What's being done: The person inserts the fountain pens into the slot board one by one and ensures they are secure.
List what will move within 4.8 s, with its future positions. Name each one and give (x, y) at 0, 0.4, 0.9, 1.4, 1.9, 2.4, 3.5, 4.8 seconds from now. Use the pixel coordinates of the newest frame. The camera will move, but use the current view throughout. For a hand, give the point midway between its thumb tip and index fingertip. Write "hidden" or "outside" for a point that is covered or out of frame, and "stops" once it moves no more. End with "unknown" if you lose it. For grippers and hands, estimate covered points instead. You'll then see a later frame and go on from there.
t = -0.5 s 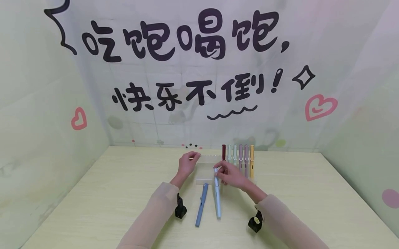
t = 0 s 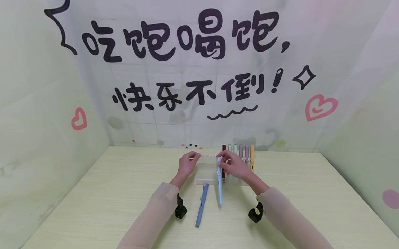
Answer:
light blue fountain pen: (220, 181) (221, 175) (222, 167) (223, 159) (220, 160) stops
right hand: (211, 161) (213, 154) (216, 147) (218, 142) (217, 144) (214, 147) stops

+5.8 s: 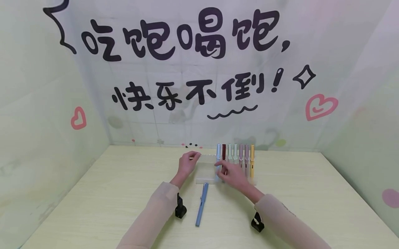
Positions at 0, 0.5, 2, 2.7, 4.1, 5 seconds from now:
darker blue fountain pen: (202, 204) (202, 204) (207, 209) (211, 211) (214, 199) (218, 173)
right hand: (210, 169) (205, 179) (199, 191) (201, 191) (205, 177) (209, 154)

